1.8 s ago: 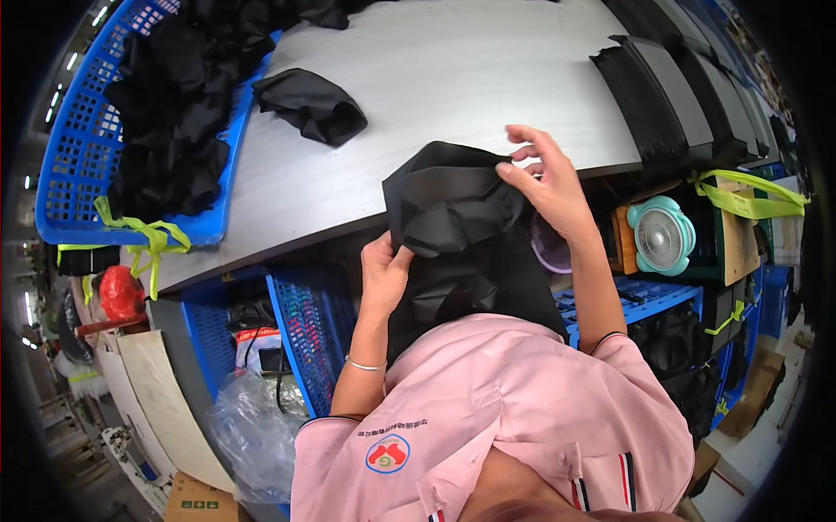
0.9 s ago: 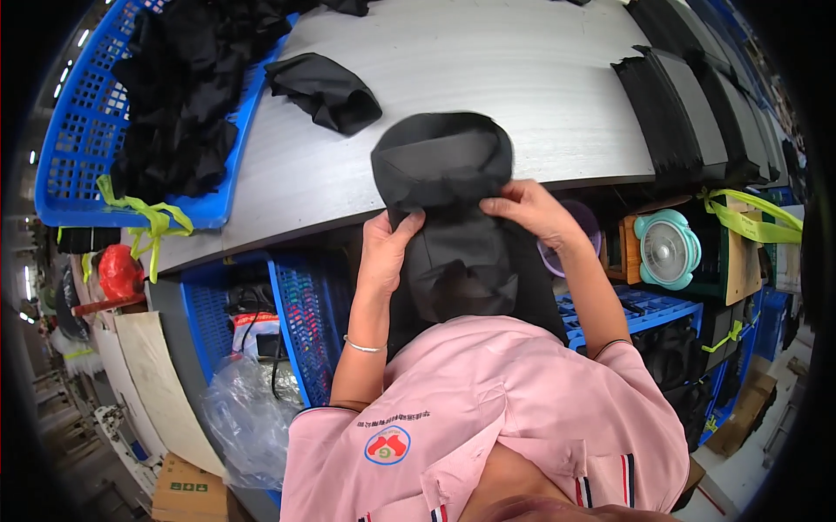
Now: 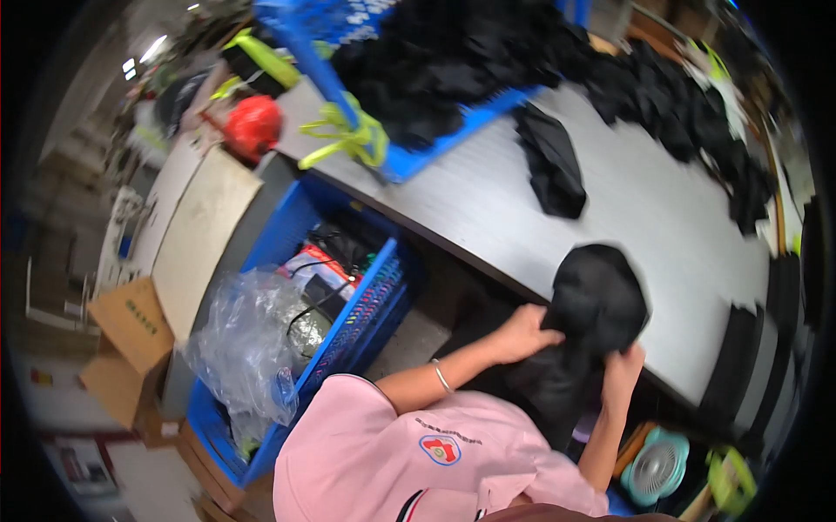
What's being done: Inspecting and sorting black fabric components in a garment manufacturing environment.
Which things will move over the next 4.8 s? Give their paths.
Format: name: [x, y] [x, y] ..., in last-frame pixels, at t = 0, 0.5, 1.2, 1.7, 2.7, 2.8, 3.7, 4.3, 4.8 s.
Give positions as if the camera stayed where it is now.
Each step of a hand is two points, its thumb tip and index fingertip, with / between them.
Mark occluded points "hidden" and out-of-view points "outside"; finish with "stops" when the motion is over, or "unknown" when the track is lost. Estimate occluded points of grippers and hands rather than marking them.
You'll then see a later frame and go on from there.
black fabric sleeve with loop: [581, 334] [582, 302] [600, 316] [598, 322] outside outside hidden hidden hidden
black fabric sleeve with loop: [551, 161] [551, 161] [551, 161] [551, 161] [551, 161] [551, 161] [551, 161] [586, 248] [597, 285]
left hand: [560, 342]/[558, 336] [568, 307]/[571, 296] [603, 316]/[613, 316] [599, 308]/[635, 302] unknown
right hand: [602, 339]/[604, 330] [635, 357]/[626, 351] [601, 336]/[597, 337] [585, 397]/[578, 379] outside outside [629, 371]/[639, 358] [610, 239]/[611, 224] [628, 241]/[622, 234]

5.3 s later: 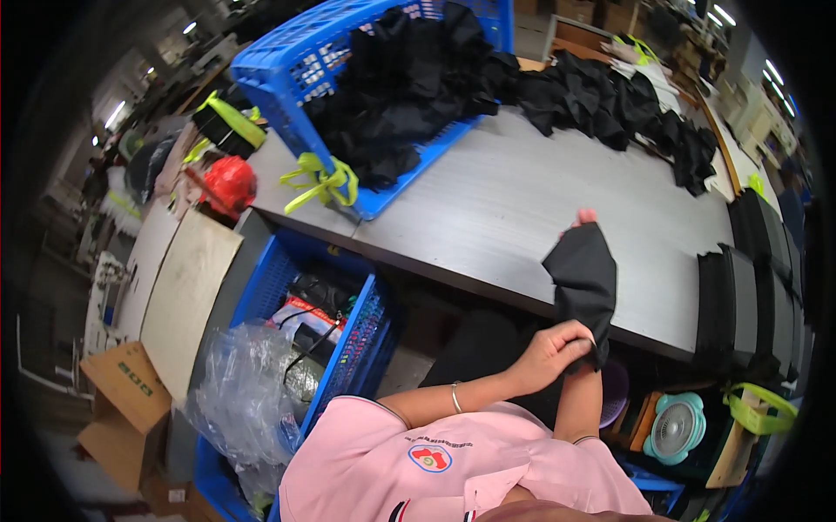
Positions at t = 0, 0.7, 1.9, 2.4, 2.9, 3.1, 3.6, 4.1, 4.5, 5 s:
black fabric sleeve with loop: [584, 284] [492, 270] [521, 374] [488, 309] [521, 318] [501, 283] [501, 290] [549, 239] [567, 241] [568, 246]
left hand: [585, 345]/[589, 349] [469, 191]/[473, 193] [556, 317]/[563, 327] [506, 250]/[506, 234] [514, 282]/[518, 257] [508, 266]/[513, 245] [483, 295]/[491, 278] [514, 292]/[519, 281] [537, 247]/[540, 235] [552, 264]/[548, 250]
right hand: [586, 231]/[585, 217] [506, 353]/[498, 343] [448, 345]/[449, 354] [533, 292]/[534, 293] [581, 265]/[570, 261] [572, 289]/[593, 261] [558, 322]/[565, 329] [620, 245]/[617, 241] [573, 279]/[562, 267] [571, 278]/[575, 267]

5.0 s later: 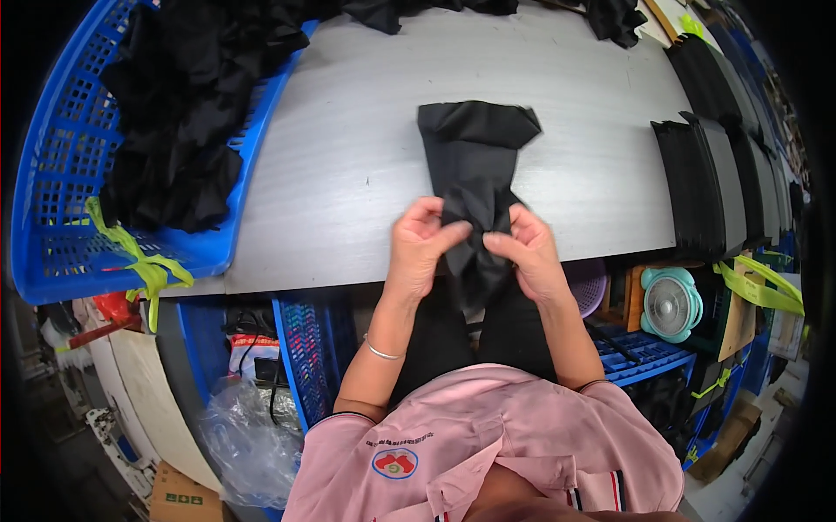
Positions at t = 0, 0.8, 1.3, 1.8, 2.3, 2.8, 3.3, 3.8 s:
black fabric sleeve with loop: [474, 193] [462, 152] [462, 152] [462, 152] [462, 152] [462, 152] [462, 152] [480, 157]
dark grey rectangular insert panel: [721, 176] [721, 176] [721, 176] [736, 196] [528, 295] [498, 352] [505, 295] hidden
left hand: [461, 222]/[449, 203] [418, 217]/[377, 179] [348, 220]/[359, 187] [355, 232]/[360, 203] [504, 312]/[541, 290] [513, 349]/[521, 327] [427, 228]/[428, 199] [504, 285]/[534, 265]
right hand: [495, 235]/[495, 212] [525, 201]/[548, 165] [720, 205]/[723, 201] [729, 231]/[735, 211] [546, 371]/[541, 361] [535, 383]/[574, 360] [529, 323]/[535, 288] [506, 263]/[510, 247]

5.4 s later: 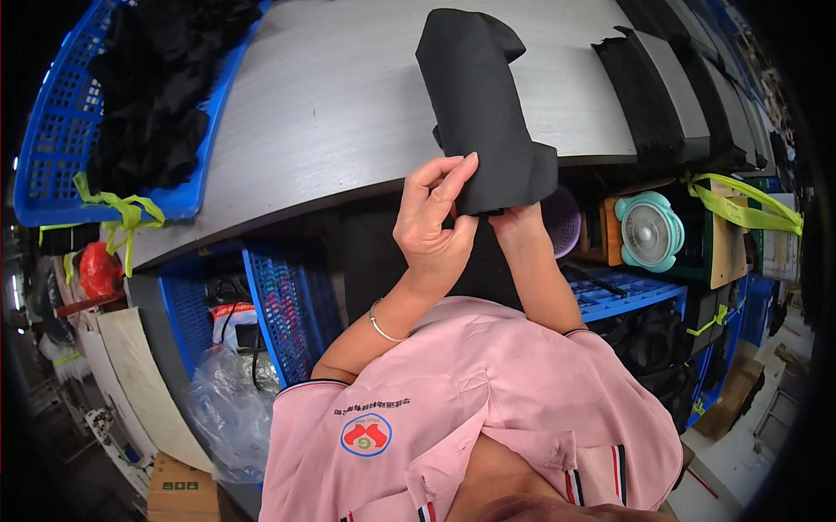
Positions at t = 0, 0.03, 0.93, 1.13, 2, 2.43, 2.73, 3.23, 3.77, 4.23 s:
black fabric sleeve with loop: [481, 111] [480, 111] [450, 103] [454, 91] [431, 110] [399, 118] [397, 116] [403, 144] [426, 169] [670, 338]
left hand: [457, 203]/[475, 160] [456, 204]/[473, 160] [425, 212]/[434, 201] [440, 203]/[445, 201] [409, 219]/[403, 221] [467, 169]/[474, 164] [438, 166]/[442, 157] [408, 120]/[407, 83] [423, 134]/[398, 100] [372, 102]/[346, 83]
right hand: [509, 144]/[489, 136] [508, 144]/[488, 136] [436, 189]/[436, 175] [430, 189]/[429, 176] [405, 174]/[414, 166] [400, 200]/[393, 179] [401, 211]/[390, 186] [406, 219]/[400, 195] [478, 209]/[478, 200] [647, 370]/[653, 367]

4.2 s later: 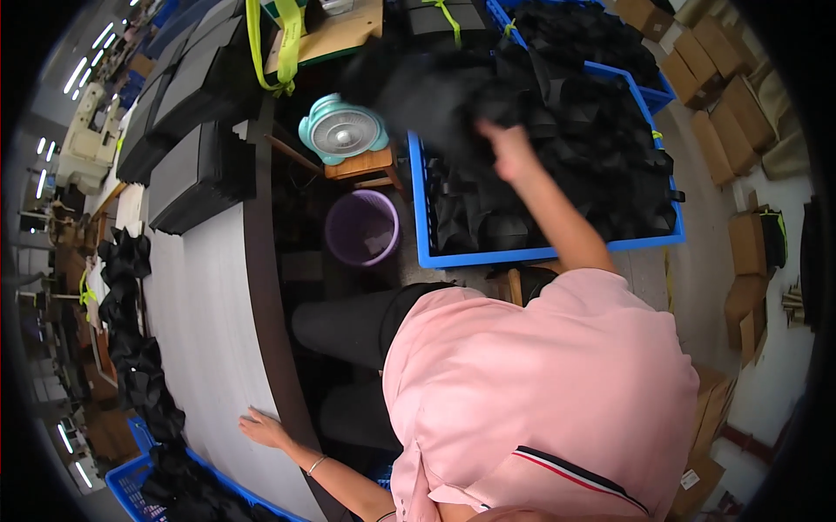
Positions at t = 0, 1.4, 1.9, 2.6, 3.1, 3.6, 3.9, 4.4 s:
black fabric sleeve with loop: [431, 98] [530, 82] hidden hidden hidden hidden hidden hidden
black fabric sleeve: hidden hidden hidden hidden [231, 490] [226, 415] [226, 413] [233, 407]
left hand: [248, 407]/[239, 418] [255, 416]/[244, 425] [262, 405]/[248, 417] [234, 458]/[226, 474] [221, 469]/[218, 468] [269, 433]/[252, 434] [256, 422]/[250, 422] [260, 421]/[239, 429]
right hand: [476, 124]/[477, 110] [543, 80]/[543, 65] [491, 102]/[486, 85] [239, 374]/[226, 369] [237, 366]/[224, 365] [245, 389]/[247, 389] [263, 401]/[243, 402] [255, 449]/[260, 442]

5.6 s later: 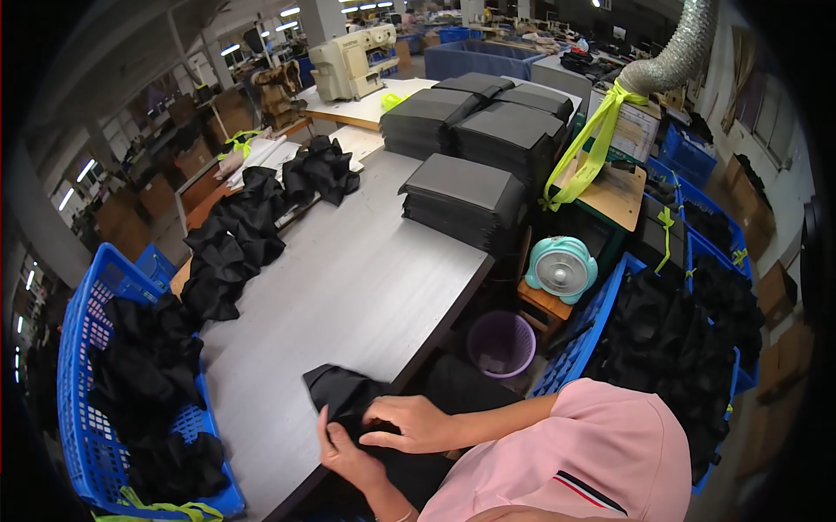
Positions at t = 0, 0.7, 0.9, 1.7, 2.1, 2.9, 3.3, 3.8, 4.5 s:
black fabric sleeve: [350, 397] [341, 404] [332, 402] [416, 376] [436, 395] [428, 403] [409, 354] [392, 384] [357, 409]
left hand: [329, 424]/[333, 409] [303, 443]/[319, 420] [304, 430]/[308, 425] [480, 432]/[473, 415] [383, 400]/[363, 389] [357, 404]/[361, 404] [464, 416]/[447, 404] [342, 409]/[353, 403] [313, 402]/[317, 396]
right hand: [364, 438]/[373, 420] [367, 413]/[369, 405] [379, 390]/[378, 383] [352, 352]/[336, 357] [364, 377]/[347, 365] [357, 417]/[341, 389] [356, 353]/[366, 351] [349, 411]/[353, 404] [394, 403]/[395, 365]

